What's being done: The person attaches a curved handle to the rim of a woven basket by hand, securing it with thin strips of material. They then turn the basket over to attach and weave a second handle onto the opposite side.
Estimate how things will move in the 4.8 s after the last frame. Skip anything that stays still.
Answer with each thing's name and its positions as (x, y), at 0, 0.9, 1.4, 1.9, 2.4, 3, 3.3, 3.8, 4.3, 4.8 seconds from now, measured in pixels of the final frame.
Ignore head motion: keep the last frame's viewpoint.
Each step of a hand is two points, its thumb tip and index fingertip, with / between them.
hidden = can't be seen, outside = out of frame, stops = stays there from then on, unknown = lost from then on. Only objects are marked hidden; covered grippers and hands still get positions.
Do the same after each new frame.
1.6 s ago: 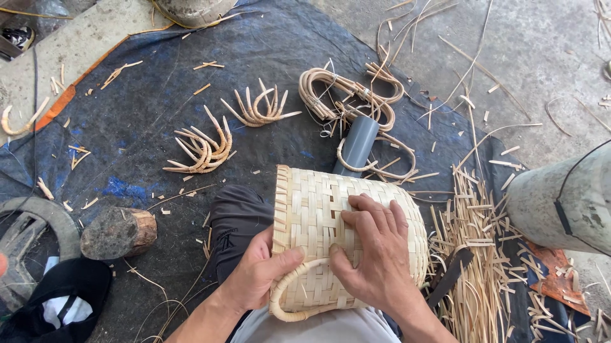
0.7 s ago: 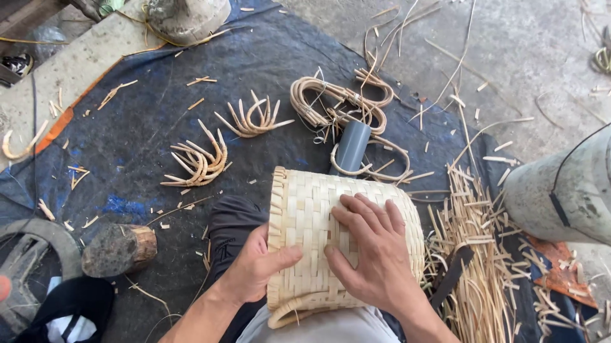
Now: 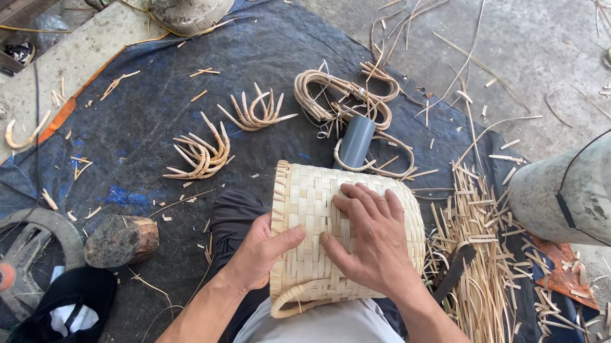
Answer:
woven bamboo basket: (344, 233) (339, 222) (340, 221) (342, 221) (343, 217) (343, 216) (345, 216) (343, 220) stops
left hand: (301, 230)/(316, 214) (294, 231)/(305, 208) (294, 230)/(306, 213) (294, 227)/(309, 212) (298, 232)/(309, 215) (301, 233)/(316, 215) (302, 235)/(319, 220) (304, 238)/(322, 223) stops
right hand: (328, 238)/(340, 199) (322, 229)/(336, 180) (320, 228)/(334, 181) (325, 228)/(335, 181) (326, 226)/(337, 180) (327, 242)/(339, 189) (328, 243)/(339, 189) (332, 241)/(342, 194) (334, 237)/(342, 196) (330, 234)/(343, 199)

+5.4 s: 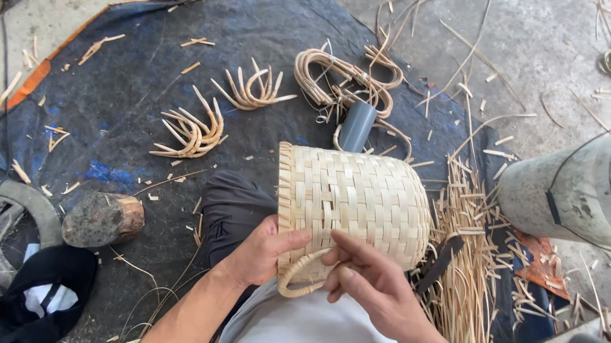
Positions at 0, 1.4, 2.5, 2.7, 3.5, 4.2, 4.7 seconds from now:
woven bamboo basket: (351, 210) (338, 209) (343, 221) stops
left hand: (306, 234)/(327, 222) (292, 206)/(310, 196) (299, 221)/(319, 208) (297, 222)/(320, 208) (296, 228)/(319, 212) (296, 222)/(317, 212) (295, 219)/(315, 218)
right hand: (348, 273)/(336, 236) (365, 238)/(406, 191) (336, 253)/(356, 202) (342, 253)/(355, 201) (335, 255)/(355, 205) stops

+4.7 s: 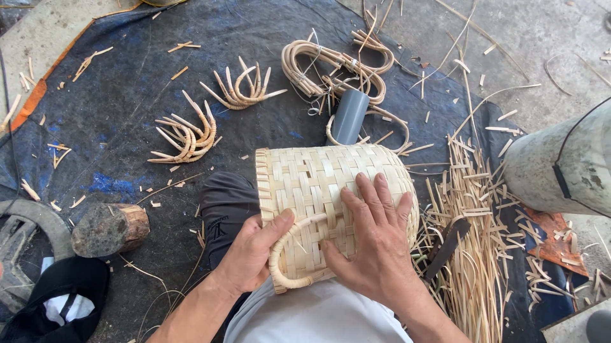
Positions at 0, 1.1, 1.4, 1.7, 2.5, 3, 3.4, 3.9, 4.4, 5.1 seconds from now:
right hand: (330, 246)/(349, 191) (325, 249)/(347, 191) (325, 249)/(346, 191) (331, 263)/(347, 219) (338, 286)/(322, 257) (339, 288)/(324, 258) (340, 286)/(321, 260) (339, 250)/(344, 215) (326, 239)/(336, 209) (340, 266)/(342, 236)

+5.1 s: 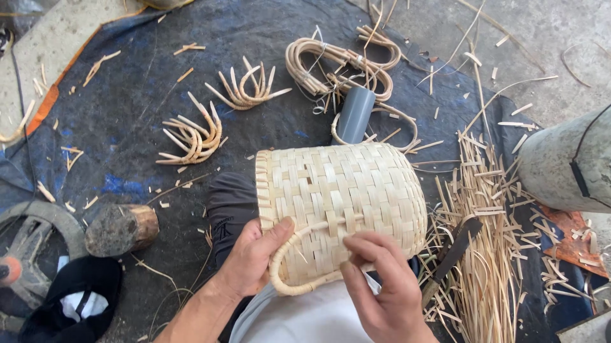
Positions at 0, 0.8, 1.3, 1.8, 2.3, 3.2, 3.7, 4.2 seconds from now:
woven bamboo basket: (339, 212) (342, 211) (342, 211) (354, 207) (346, 214) (181, 192) (161, 233) (149, 248)
left hand: (290, 223)/(313, 216) (288, 214)/(311, 213) (289, 212)/(310, 212) (289, 230)/(311, 220) (289, 205)/(304, 185) (70, 183)/(86, 171) (61, 248)/(54, 244) (76, 256)/(77, 261)
right hand: (343, 267)/(345, 237) (337, 284)/(325, 254) (336, 284)/(322, 252) (459, 217)/(477, 187) (399, 219)/(430, 180) (310, 223)/(291, 186) (290, 229)/(282, 212) (329, 155)/(336, 135)

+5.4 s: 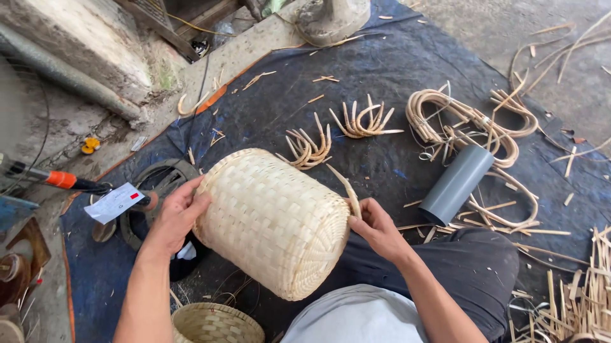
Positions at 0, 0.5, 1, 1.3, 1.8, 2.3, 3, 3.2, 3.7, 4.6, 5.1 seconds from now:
woven bamboo basket: (271, 224) (288, 220) (334, 272) (336, 270) (326, 273) (324, 271) (323, 269) (322, 270) (320, 272) (329, 260) (335, 261)
U-shaped rattan handle: (352, 197) (387, 213) (384, 214) (382, 203) (364, 203) (351, 197) (357, 171) (355, 178) (351, 206) (344, 179) (356, 167)
left hand: (207, 197)/(210, 181) (232, 183)/(231, 176) (348, 222)/(350, 194) (351, 224)/(358, 192) (332, 234)/(335, 196) (331, 244)/(327, 192) (332, 238)/(327, 193) (333, 239)/(328, 194) (335, 234)/(334, 192) (320, 184)/(330, 177) (325, 180)/(329, 174)
right hand: (352, 218)/(351, 213) (399, 229)/(397, 217) (417, 206)/(404, 189) (401, 202)/(389, 185) (377, 200)/(365, 185) (365, 194)/(354, 176) (375, 169)/(364, 148) (366, 178)/(354, 160) (363, 208)/(348, 191) (368, 254)/(364, 164) (374, 205)/(375, 168)

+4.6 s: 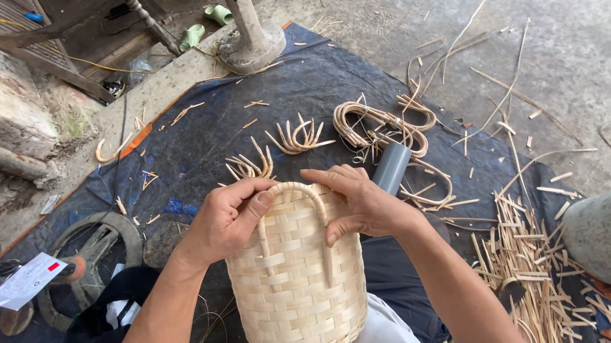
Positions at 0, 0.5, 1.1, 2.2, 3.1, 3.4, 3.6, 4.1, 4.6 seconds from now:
woven bamboo basket: (298, 267) (303, 266) (307, 267) (315, 272) (365, 233) (369, 256) (369, 254) (367, 252) (366, 251)
U-shaped rattan handle: (294, 187) (301, 175) (294, 182) (312, 189) (273, 243) (285, 276) (290, 274) (301, 268) (296, 256)
left hand: (273, 198)/(280, 190) (277, 193)/(279, 188) (264, 187)/(277, 207) (287, 193)/(308, 198) (261, 250)/(283, 232) (295, 303)/(286, 246) (302, 322)/(304, 271) (314, 316)/(299, 279) (319, 306)/(301, 286)
right hand: (331, 250)/(307, 173) (325, 206)/(318, 174) (303, 187)/(310, 171) (321, 196)/(332, 186) (444, 209)/(413, 186) (432, 223)/(402, 202) (430, 223)/(401, 204) (426, 222)/(396, 205) (422, 212)/(393, 199)

